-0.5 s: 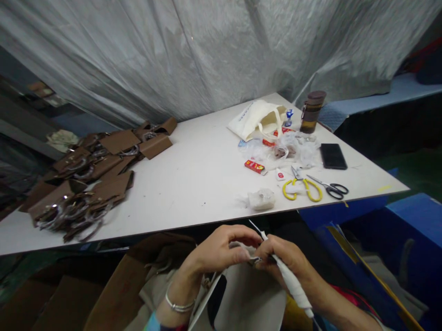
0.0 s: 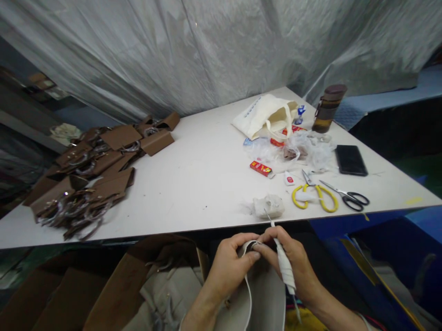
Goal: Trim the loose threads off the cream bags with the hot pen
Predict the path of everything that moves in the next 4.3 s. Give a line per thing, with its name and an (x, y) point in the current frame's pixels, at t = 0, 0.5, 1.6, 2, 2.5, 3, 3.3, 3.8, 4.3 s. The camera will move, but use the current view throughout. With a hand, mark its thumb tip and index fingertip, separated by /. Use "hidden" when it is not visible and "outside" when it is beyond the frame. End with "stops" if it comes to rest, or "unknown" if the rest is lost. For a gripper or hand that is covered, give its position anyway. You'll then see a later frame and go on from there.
cream leather bag: (254, 294) (249, 265) (262, 259) (266, 262) (271, 266) (273, 266) (270, 264) (264, 263) (263, 264)
white hot pen: (283, 261) (321, 227) (288, 214) (296, 212) (298, 214) (295, 216) (301, 226) (294, 212) (293, 214)
left hand: (258, 255)/(262, 240) (251, 230)/(249, 231) (262, 233)/(261, 235) (267, 237)/(266, 237) (271, 240)/(270, 240) (272, 241)/(271, 242) (266, 238)/(266, 240) (261, 233)/(261, 235) (262, 234)/(261, 236)
right hand: (258, 246)/(261, 246) (296, 212)/(290, 208) (271, 209)/(268, 210) (280, 211)/(277, 223) (280, 215)/(279, 231) (278, 216)/(282, 234) (282, 223)/(278, 234) (275, 206)/(272, 208) (273, 208)/(270, 211)

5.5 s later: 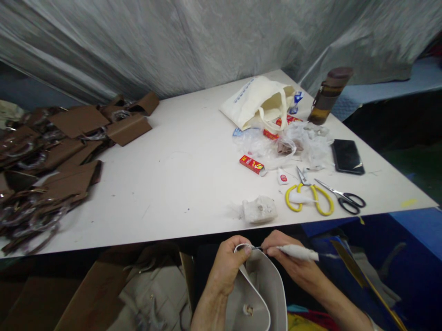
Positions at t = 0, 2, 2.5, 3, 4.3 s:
cream leather bag: (257, 292) outside outside hidden outside
white hot pen: (293, 251) (269, 295) (288, 288) outside outside
right hand: (268, 250)/(264, 255) (251, 280)/(257, 283) (268, 274)/(270, 272) (294, 318)/(293, 299) (229, 330)/(236, 321)

